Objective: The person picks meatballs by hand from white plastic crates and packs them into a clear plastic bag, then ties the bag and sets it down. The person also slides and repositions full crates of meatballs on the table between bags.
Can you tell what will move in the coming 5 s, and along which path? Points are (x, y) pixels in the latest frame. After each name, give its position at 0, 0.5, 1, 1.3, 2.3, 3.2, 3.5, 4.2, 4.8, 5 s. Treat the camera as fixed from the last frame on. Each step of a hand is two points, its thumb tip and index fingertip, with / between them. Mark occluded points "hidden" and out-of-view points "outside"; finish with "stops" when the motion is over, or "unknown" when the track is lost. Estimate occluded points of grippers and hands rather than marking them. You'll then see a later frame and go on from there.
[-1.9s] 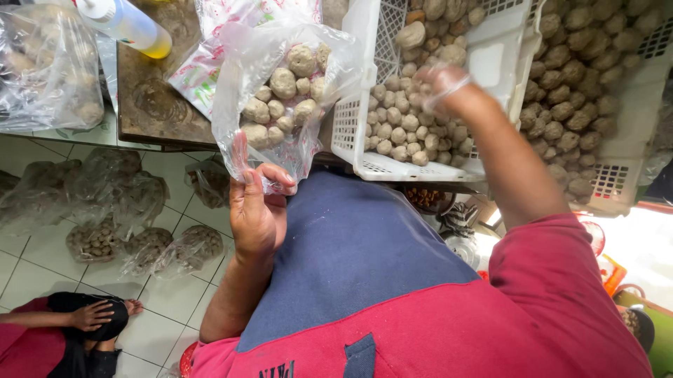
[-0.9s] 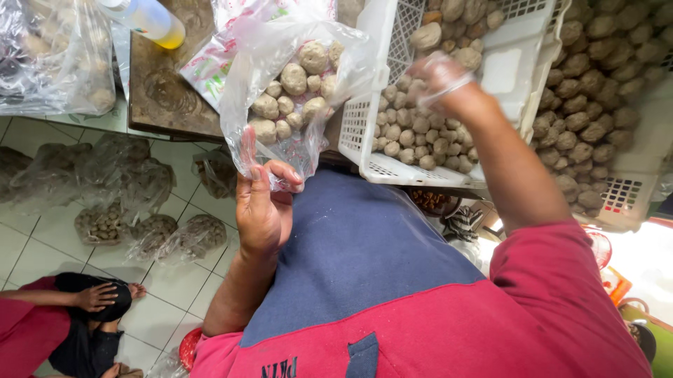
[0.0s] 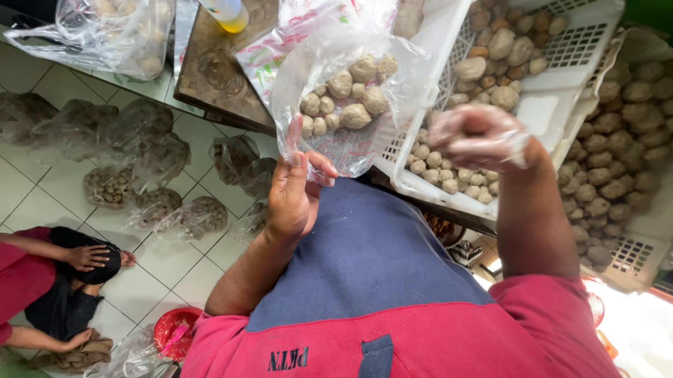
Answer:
clear plastic bag of meatballs: (345, 100) (364, 103) (376, 102) (374, 103) (370, 102) (374, 101) (383, 103) (370, 107) (374, 102) (377, 103)
left hand: (295, 164)/(294, 128) (316, 160)/(313, 122) (325, 157)/(321, 121) stops
right hand: (433, 152)/(421, 144) (469, 110)/(466, 95) (451, 122)/(448, 119) (443, 167)/(431, 152) (421, 116)/(418, 109) (423, 133)/(415, 123) (461, 117)/(455, 111) (415, 152)/(404, 129) (446, 143)/(438, 128) (441, 141)/(431, 125)

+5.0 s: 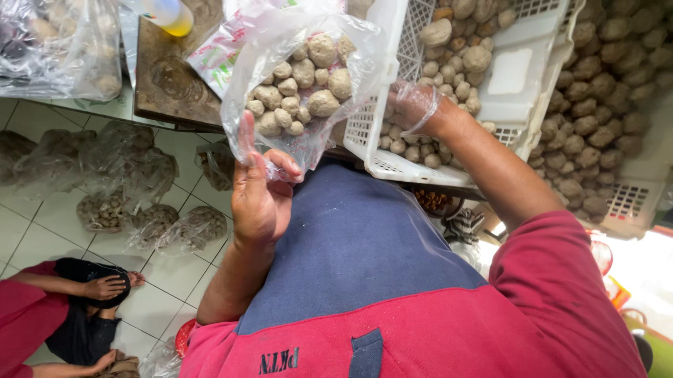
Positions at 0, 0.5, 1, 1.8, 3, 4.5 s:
clear plastic bag of meatballs: (299, 88) (292, 87) (286, 87) (290, 85) (298, 40) (286, 66)
left hand: (252, 154)/(247, 115) (253, 151)/(249, 110) (241, 152)/(240, 113) (250, 152)/(244, 114) (266, 100)/(264, 64) (251, 124)/(264, 98)
right hand: (395, 115)/(383, 100) (405, 129)/(386, 128) (394, 112)/(391, 101) (389, 118)/(384, 110) (492, 115)/(499, 106) (501, 109)/(517, 97)

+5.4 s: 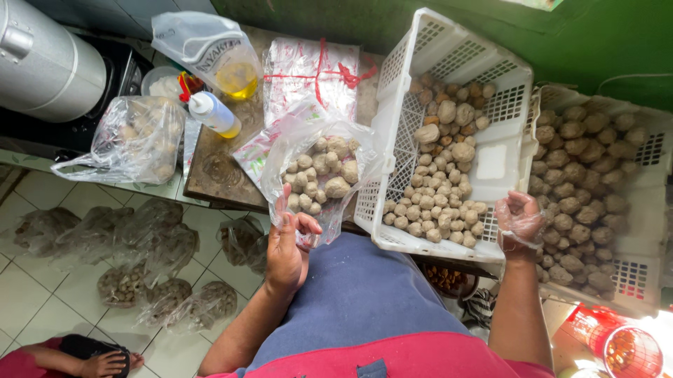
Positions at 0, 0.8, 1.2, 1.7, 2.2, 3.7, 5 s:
clear plastic bag of meatballs: (320, 171) (325, 174) (332, 174) (329, 179) (310, 183) (327, 171) (311, 177)
left hand: (287, 214)/(287, 186) (280, 221)/(296, 198) (294, 234)/(300, 212) (304, 236)/(298, 209) (288, 242)/(279, 201) (306, 227)/(288, 192) (287, 231)/(278, 193)
right hand: (498, 203)/(508, 194) (448, 177)/(453, 161) (426, 176)/(429, 156) (422, 174)/(416, 164) (416, 174)/(416, 158) (408, 150)/(409, 142) (399, 186)/(398, 172)

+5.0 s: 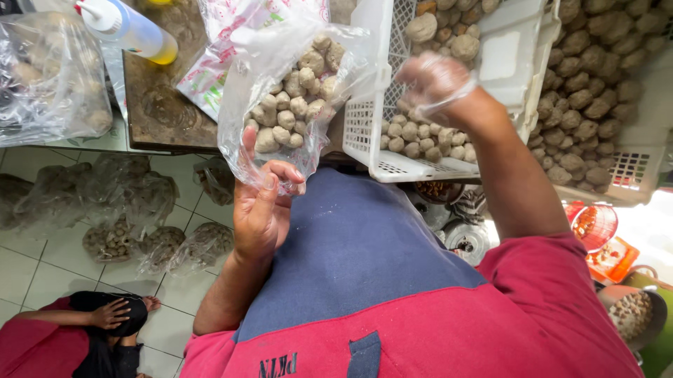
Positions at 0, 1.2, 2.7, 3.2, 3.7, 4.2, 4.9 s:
clear plastic bag of meatballs: (289, 103) (298, 96) (294, 99) (293, 97) (292, 90) (319, 76) (312, 85)
left hand: (272, 178)/(249, 130) (275, 170)/(247, 122) (271, 174)/(249, 124) (276, 171)/(256, 121) (270, 167)/(250, 123) (294, 163)/(284, 131) (302, 163)/(267, 130)
right hand: (396, 99)/(394, 80) (381, 141)/(366, 130) (449, 140)/(441, 126) (401, 136)/(367, 120) (393, 107)/(388, 103) (453, 16)/outside (415, 9)/(408, 1)

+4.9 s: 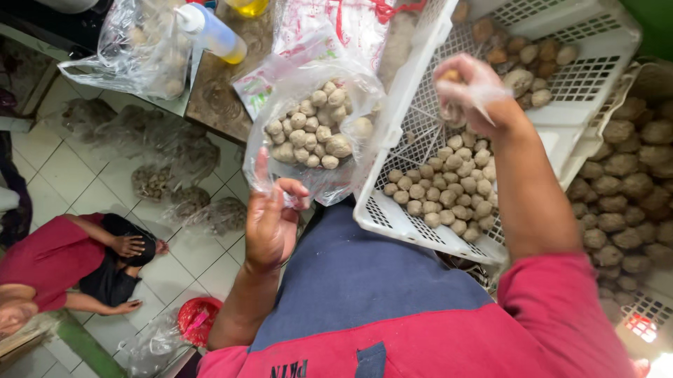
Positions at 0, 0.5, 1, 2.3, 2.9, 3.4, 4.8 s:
clear plastic bag of meatballs: (311, 129) (302, 120) (309, 116) (296, 126) (292, 132) (302, 134) (298, 132)
brown fried meatball: (451, 78) (313, 105) (324, 114) (299, 114) stops
left hand: (275, 191)/(262, 152) (257, 178)/(251, 133) (266, 174)/(261, 134) (252, 179)/(249, 139) (248, 181)/(253, 139) (245, 188)/(244, 149) (236, 182)/(238, 140)
right hand: (437, 90)/(435, 80) (432, 32)/(438, 13) (428, 35)/(433, 20) (476, 57)/(478, 36) (304, 170)/(292, 121) (457, 71)/(487, 42) (443, 100)/(447, 85)

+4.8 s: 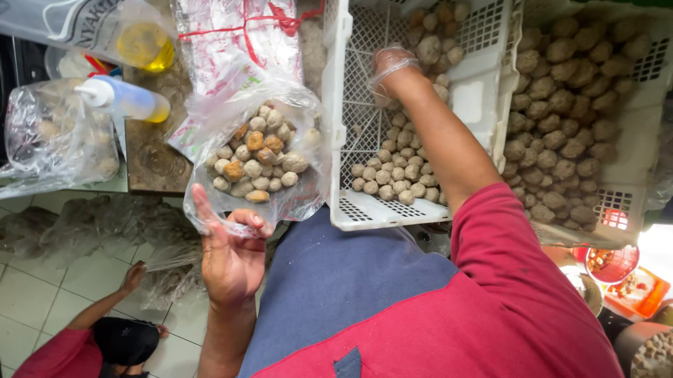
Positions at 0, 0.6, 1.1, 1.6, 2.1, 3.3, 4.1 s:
left hand: (212, 226)/(198, 185) (217, 227)/(200, 191) (215, 226)/(199, 187) (221, 230)/(208, 192) (225, 225)/(213, 184) (218, 234)/(205, 197) (209, 232)/(199, 189)
right hand: (378, 81)/(375, 66) (408, 30)/(414, 23) (408, 40)/(410, 25) (397, 35)/(394, 28) (262, 191)/(245, 158) (401, 47)/(397, 32) (303, 152)/(290, 132)

